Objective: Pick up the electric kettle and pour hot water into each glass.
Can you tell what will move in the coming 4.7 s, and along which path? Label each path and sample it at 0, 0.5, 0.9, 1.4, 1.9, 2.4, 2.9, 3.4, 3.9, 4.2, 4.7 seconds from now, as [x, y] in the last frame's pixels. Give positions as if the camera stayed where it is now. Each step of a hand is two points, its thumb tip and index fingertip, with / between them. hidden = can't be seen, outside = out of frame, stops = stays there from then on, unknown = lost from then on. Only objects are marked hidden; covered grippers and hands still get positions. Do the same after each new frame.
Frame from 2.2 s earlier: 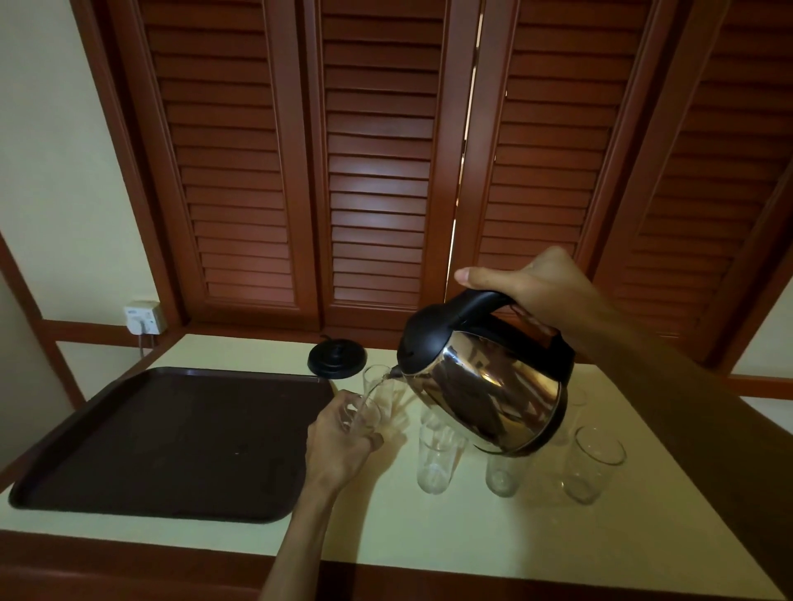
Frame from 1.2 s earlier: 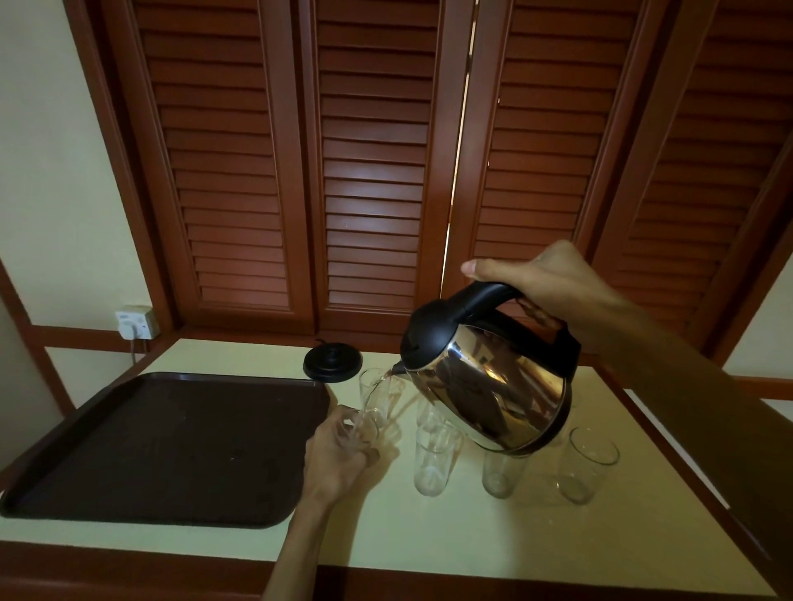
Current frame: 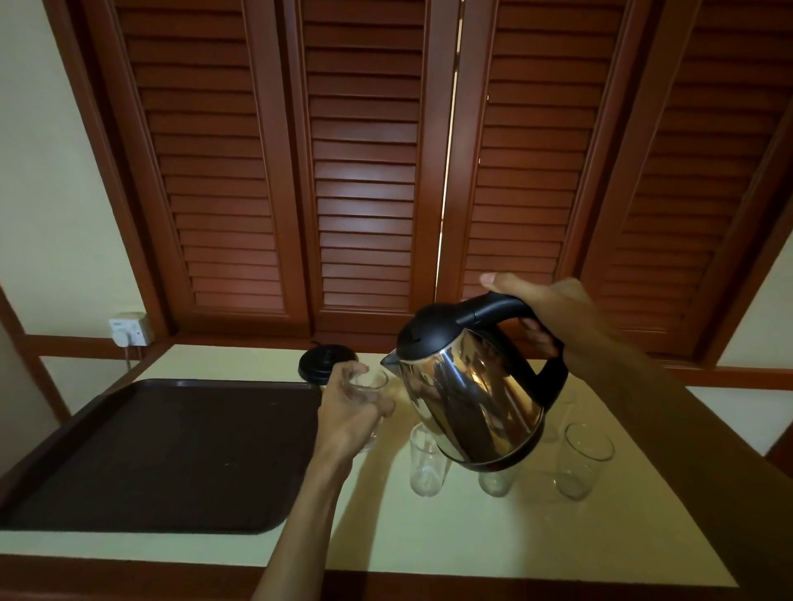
steel electric kettle: [473, 385] [480, 384] [487, 385] [507, 389] [543, 394] [579, 413] [604, 424] [619, 419] [631, 407] [633, 406] [610, 422]
clear drinking glass: [365, 403] [352, 449] [349, 454] stops
clear drinking glass: [429, 461] [429, 461] [429, 461] [429, 461] [428, 453] [437, 447] [459, 453] [450, 460] [446, 466] [449, 467] [463, 460]
left hand: [385, 412]/[372, 375] [381, 451]/[365, 424] [369, 467]/[360, 436] [432, 428]/[409, 371] [463, 462]/[427, 432] [463, 461]/[447, 446] [484, 473]/[464, 461] [476, 480]/[463, 464] [470, 486]/[454, 468] [471, 484]/[460, 469] [485, 463]/[474, 448]
right hand: [483, 278]/[514, 317] [493, 281]/[519, 319] [505, 281]/[534, 322] [528, 285]/[556, 327] [560, 289]/[592, 332] [571, 304]/[611, 352] [558, 323]/[594, 350] [567, 314]/[597, 338] [577, 303]/[609, 326] [579, 300]/[613, 321] [593, 309]/[606, 340]

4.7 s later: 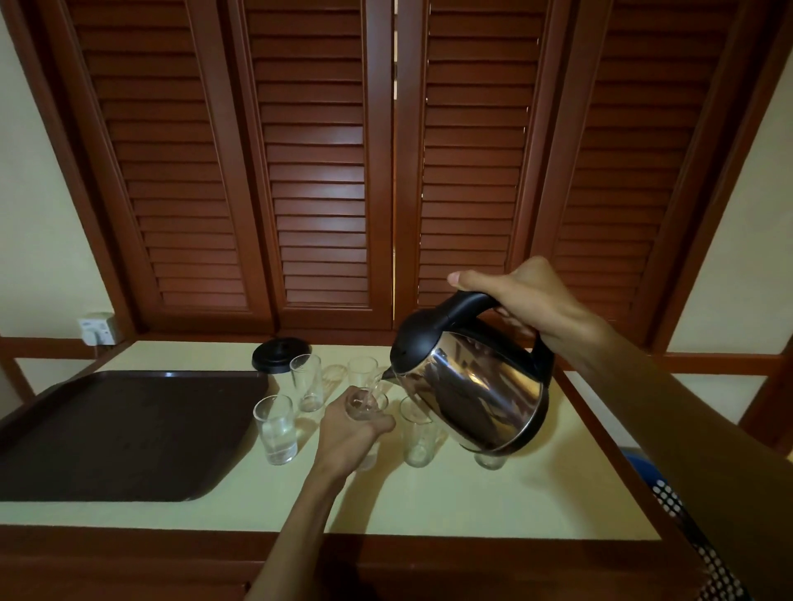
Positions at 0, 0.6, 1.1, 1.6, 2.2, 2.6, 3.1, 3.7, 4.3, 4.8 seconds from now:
steel electric kettle: [471, 377] [467, 399] [488, 399] [505, 392] [523, 399] [521, 405] [531, 408] [550, 402] [561, 397] [568, 391]
clear drinking glass: [365, 425] [364, 424] [346, 434] stops
green-tinted drinking glass: [420, 432] [420, 432] [420, 432] [420, 432] [420, 432] [418, 424] [423, 426] [427, 438] [428, 444] [434, 445]
left hand: [388, 428]/[377, 414] [388, 421]/[377, 409] [371, 429]/[356, 417] [386, 402]/[357, 375] [454, 429]/[406, 384] [442, 434]/[418, 417] [446, 451]/[423, 425] [451, 465]/[428, 438] [448, 473]/[429, 444] [455, 474]/[436, 445]
right hand: [450, 275]/[474, 305] [477, 298]/[501, 337] [512, 299]/[539, 341] [535, 294]/[564, 338] [552, 297]/[579, 341] [547, 300]/[581, 346] [514, 309]/[546, 341] [506, 305]/[541, 341] [507, 299]/[547, 331] [515, 293]/[553, 325]

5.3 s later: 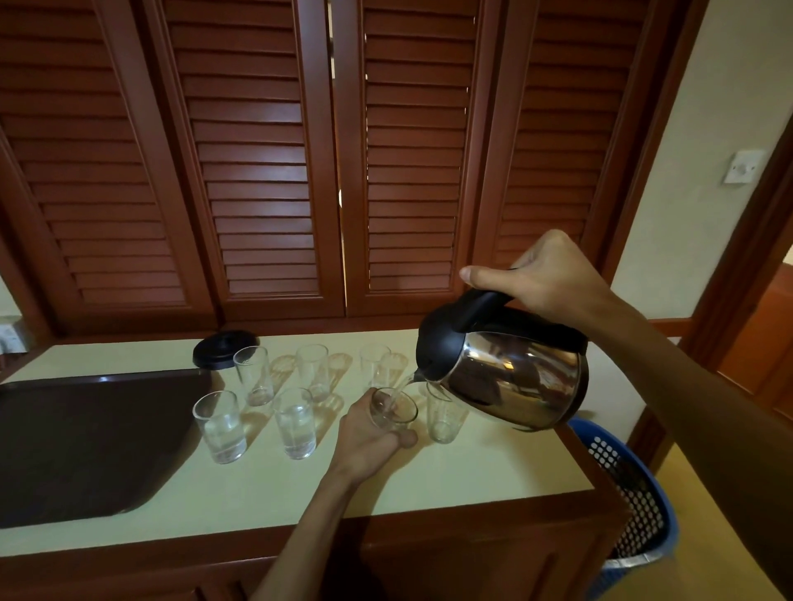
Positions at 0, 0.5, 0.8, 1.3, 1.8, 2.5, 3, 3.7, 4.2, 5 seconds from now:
steel electric kettle: [502, 363] [485, 373] [470, 373] [483, 356] [545, 363] [559, 364] [557, 360] [568, 340] [578, 325] [579, 315]
green-tinted drinking glass: [390, 416] [391, 396] [380, 386] [366, 407] stops
left hand: [414, 442]/[397, 417] [412, 420]/[396, 397] [400, 406]/[387, 383] [384, 422]/[369, 402] [397, 418]/[363, 386] [478, 395]/[425, 371] [476, 415]/[450, 402] [480, 419]/[460, 399] [476, 424]/[451, 404] [471, 425]/[449, 404]
right hand: [460, 268]/[493, 303] [478, 270]/[507, 301] [482, 271]/[504, 299] [521, 267]/[540, 295] [568, 275]/[588, 305] [557, 288]/[592, 320] [547, 284]/[579, 313] [518, 279]/[568, 289] [518, 263]/[563, 264] [516, 251]/[555, 252]

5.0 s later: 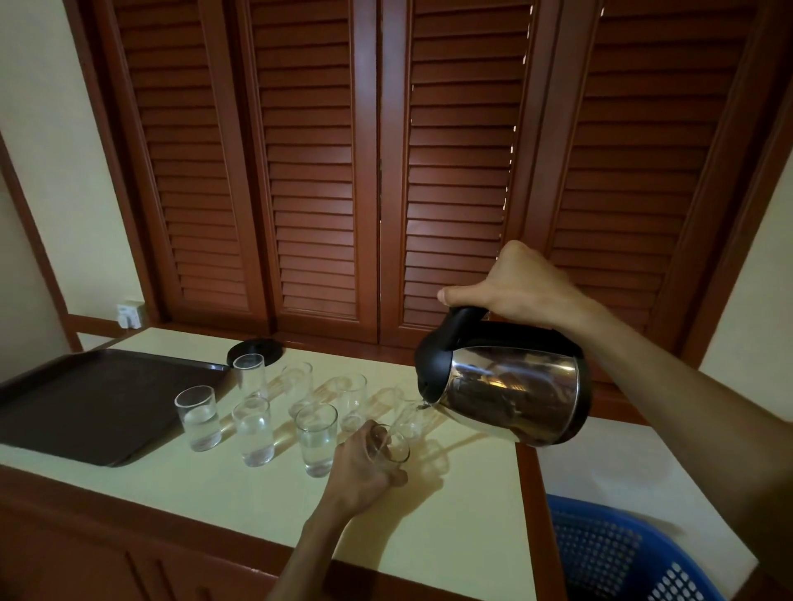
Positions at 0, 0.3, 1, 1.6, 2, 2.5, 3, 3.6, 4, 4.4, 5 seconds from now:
steel electric kettle: [503, 380] [498, 383] [474, 421] [468, 450] [475, 449] [485, 432] [490, 421] [495, 386] [494, 369] [498, 354] [497, 324]
clear drinking glass: [413, 420] [413, 420] [413, 420] [413, 420] [413, 420] [413, 420] [408, 408] [402, 377] [414, 384] [416, 394] [409, 392]
left hand: [404, 482]/[388, 452] [405, 478]/[390, 445] [407, 463]/[398, 432] [417, 474]/[394, 443] [410, 455]/[389, 424] [419, 411]/[412, 375] [418, 420]/[410, 404] [419, 382]/[408, 362] [426, 405]/[428, 379] [428, 412]/[424, 388] [423, 409]/[420, 389]
right hand: [435, 296]/[486, 302] [432, 299]/[482, 310] [464, 342]/[497, 378] [504, 382]/[513, 422] [521, 383]/[527, 420] [529, 369]/[548, 412] [538, 360]/[555, 404] [548, 320]/[541, 352] [489, 296]/[517, 330] [459, 293]/[512, 305] [442, 270]/[488, 275]

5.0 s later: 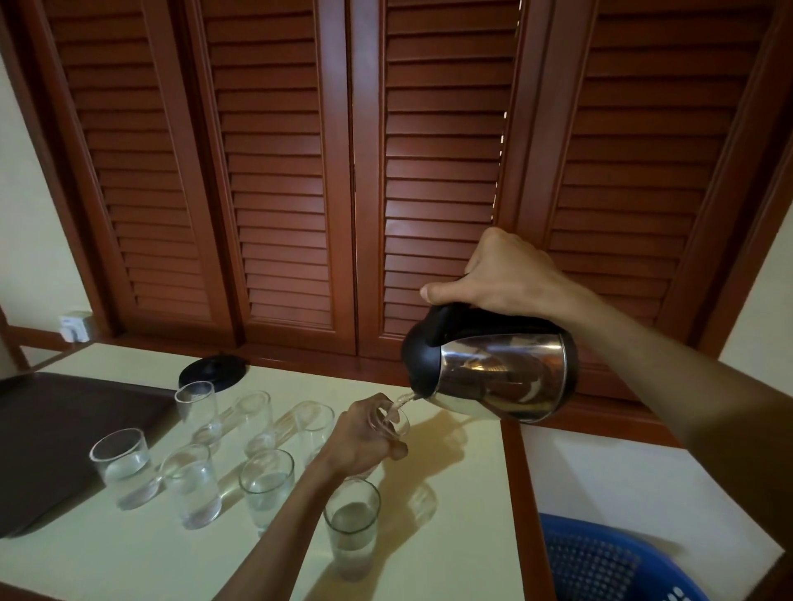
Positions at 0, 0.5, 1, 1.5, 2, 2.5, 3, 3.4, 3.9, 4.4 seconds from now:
steel electric kettle: [489, 364] [480, 353] [476, 356] [472, 386] [474, 382] [483, 416] [492, 432] [473, 427] [423, 382] [386, 350]
clear drinking glass: [383, 432] [376, 431] [375, 432] [381, 430] [385, 422] [386, 438] [392, 452] stops
clear drinking glass: [313, 427] [313, 427] [313, 427] [313, 427] [313, 427] [313, 427] [313, 427] [313, 427] [316, 436] [307, 386]
left hand: [399, 456]/[396, 429] [391, 449]/[391, 424] [392, 447]/[392, 421] [401, 441]/[402, 418] [413, 425]/[403, 397] [420, 453]/[395, 417] [416, 465]/[396, 431] [403, 446]/[383, 408] [323, 455]/[321, 424] [322, 388]/[322, 373]
right hand: [417, 292]/[476, 299] [404, 280]/[458, 286] [402, 282]/[451, 291] [419, 303]/[482, 316] [469, 288]/[504, 326] [500, 323]/[517, 361] [511, 338]/[529, 377] [494, 332]/[511, 371] [443, 292]/[463, 338] [407, 262]/[431, 305]

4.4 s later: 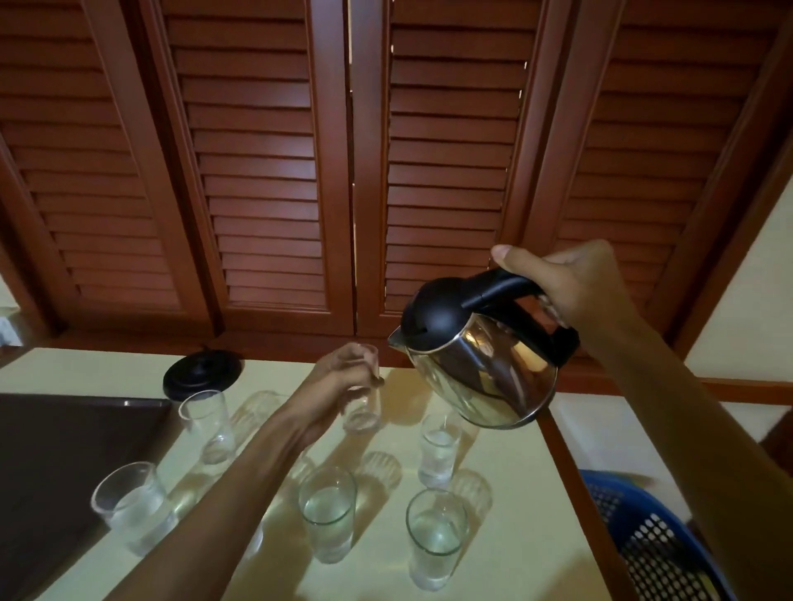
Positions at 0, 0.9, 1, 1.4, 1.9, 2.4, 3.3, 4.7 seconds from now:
steel electric kettle: [480, 352] [435, 341] [436, 337] [440, 333] [439, 330] [438, 356] [452, 351] [390, 344]
clear drinking glass: [361, 392] [357, 399] [357, 399] [358, 402] [359, 406] [364, 412] [365, 426] [355, 440]
left hand: [379, 393]/[373, 375] [376, 425]/[374, 399] [376, 426]/[374, 401] [376, 424]/[373, 401] [374, 430]/[372, 408] [379, 438]/[378, 411] [390, 441]/[379, 413] [290, 439]/[287, 411]
right hand: [499, 247]/[534, 298] [362, 275]/[421, 291] [363, 275]/[422, 288] [360, 269]/[420, 279] [358, 263]/[418, 277] [377, 281]/[436, 299] [486, 253]/[498, 296] [428, 239]/[448, 283]

